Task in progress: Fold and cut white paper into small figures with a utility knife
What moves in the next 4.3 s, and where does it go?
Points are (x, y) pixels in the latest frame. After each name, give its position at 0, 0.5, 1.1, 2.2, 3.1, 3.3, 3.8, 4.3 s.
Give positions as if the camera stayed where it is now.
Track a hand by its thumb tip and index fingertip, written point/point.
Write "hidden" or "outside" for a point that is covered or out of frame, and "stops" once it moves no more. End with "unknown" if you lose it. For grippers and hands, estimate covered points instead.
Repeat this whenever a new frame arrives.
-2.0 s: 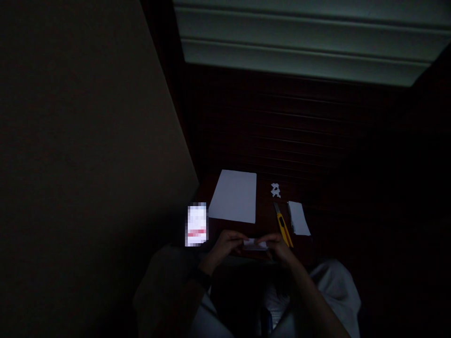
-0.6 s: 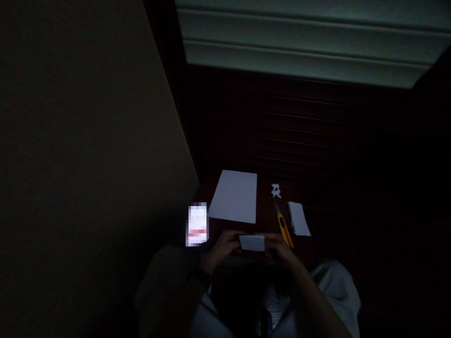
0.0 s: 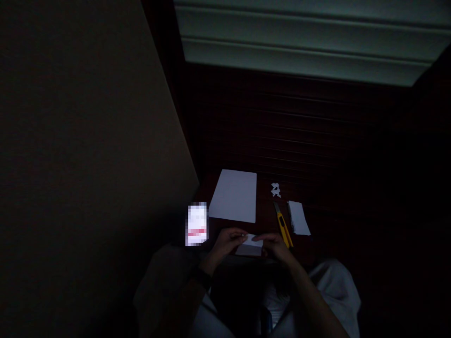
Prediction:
right hand: (262, 243)/(255, 238) (254, 244)/(251, 235) (258, 236)/(255, 229) stops

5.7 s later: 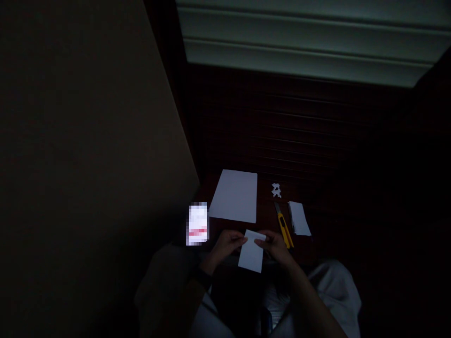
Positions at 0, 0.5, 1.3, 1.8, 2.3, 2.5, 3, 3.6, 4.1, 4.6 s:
small folded white paper: (252, 252) (252, 253) (251, 261) (251, 262) (250, 261) (250, 260) (250, 257) stops
right hand: (258, 241)/(257, 235) (257, 242)/(256, 237) (251, 237)/(250, 240) (249, 236)/(250, 239) (250, 237)/(251, 240) (251, 236)/(252, 240) stops

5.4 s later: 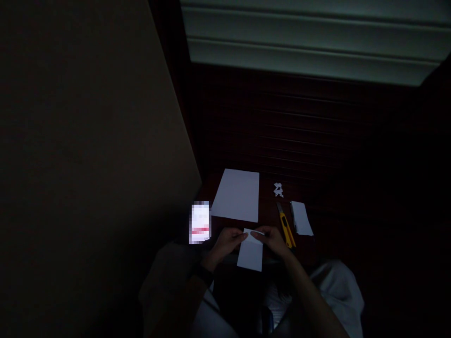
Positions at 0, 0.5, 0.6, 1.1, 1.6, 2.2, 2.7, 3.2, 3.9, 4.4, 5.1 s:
small folded white paper: (251, 250) (251, 248) (251, 248) (250, 249) (250, 247) (250, 248) (249, 248) (249, 248) (247, 257) (247, 258) (248, 263)
right hand: (255, 234)/(254, 234) (254, 236)/(253, 235) (254, 235)/(253, 235) (254, 240)/(253, 234) (255, 235)/(253, 234) (254, 236)/(253, 234) (255, 237)/(253, 234) (254, 239)/(252, 234) (253, 236)/(254, 242) (253, 237)/(254, 244) (264, 246)/(266, 257)

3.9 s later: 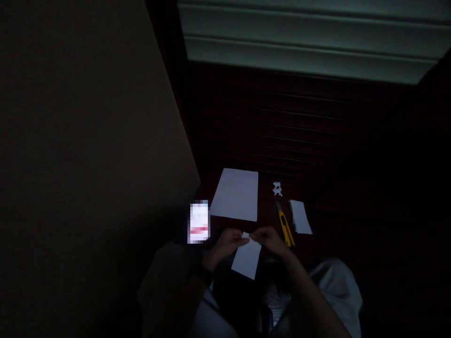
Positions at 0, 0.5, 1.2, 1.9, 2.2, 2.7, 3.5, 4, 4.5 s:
small folded white paper: (247, 256) (246, 257) (248, 262) (253, 266) (253, 263) (255, 247) (273, 268) (275, 265) (261, 262)
left hand: (249, 240)/(242, 244) (248, 231)/(245, 240) (252, 235)/(249, 244) (259, 234)/(256, 242) (259, 232)/(255, 239) (248, 224)/(248, 230) (256, 251)/(258, 253) (248, 252)/(251, 254) (257, 235)/(255, 242)
right hand: (253, 235)/(253, 241) (252, 236)/(254, 243) (263, 245)/(266, 256) (262, 243)/(261, 247) (268, 246)/(265, 248) (270, 236)/(267, 225) (263, 244)/(264, 246) (269, 238)/(269, 242) (265, 240)/(262, 239)

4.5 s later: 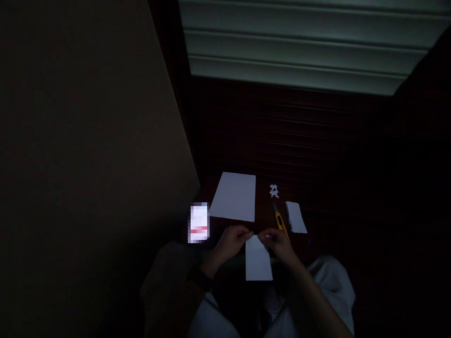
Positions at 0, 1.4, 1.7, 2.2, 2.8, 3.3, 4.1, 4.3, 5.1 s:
small folded white paper: (258, 258) (243, 242) (246, 237) (245, 235) (248, 228) (250, 226) (250, 233) (250, 235) (248, 240)
left hand: (254, 233)/(252, 239) (241, 234)/(243, 233) (244, 228)/(245, 227) (245, 230)/(245, 231) (240, 227)/(238, 216) (249, 241)/(248, 236) (247, 237)/(245, 230) (248, 239)/(245, 230) (250, 244)/(250, 234)
right hand: (261, 237)/(259, 237) (258, 254)/(250, 241) (252, 249)/(245, 240) (253, 251)/(248, 246) (254, 237)/(250, 237) (255, 234)/(251, 234) (256, 235)/(255, 236) (256, 235)/(255, 237) (252, 236)/(254, 235)

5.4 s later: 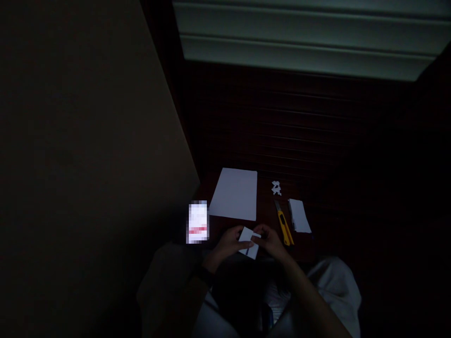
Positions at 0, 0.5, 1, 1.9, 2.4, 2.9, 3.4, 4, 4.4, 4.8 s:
left hand: (252, 245)/(251, 234) (250, 240)/(247, 226) (246, 231)/(244, 228) (247, 236)/(246, 229) (247, 237)/(246, 229) (246, 235)/(246, 228) stops
right hand: (253, 238)/(254, 233) (255, 239)/(254, 225) (254, 240)/(253, 226) (251, 242)/(252, 229) (251, 242)/(252, 227) (251, 240)/(250, 228) (250, 242)/(250, 229) (250, 242)/(251, 225) (246, 244)/(247, 233) (246, 245)/(246, 236)

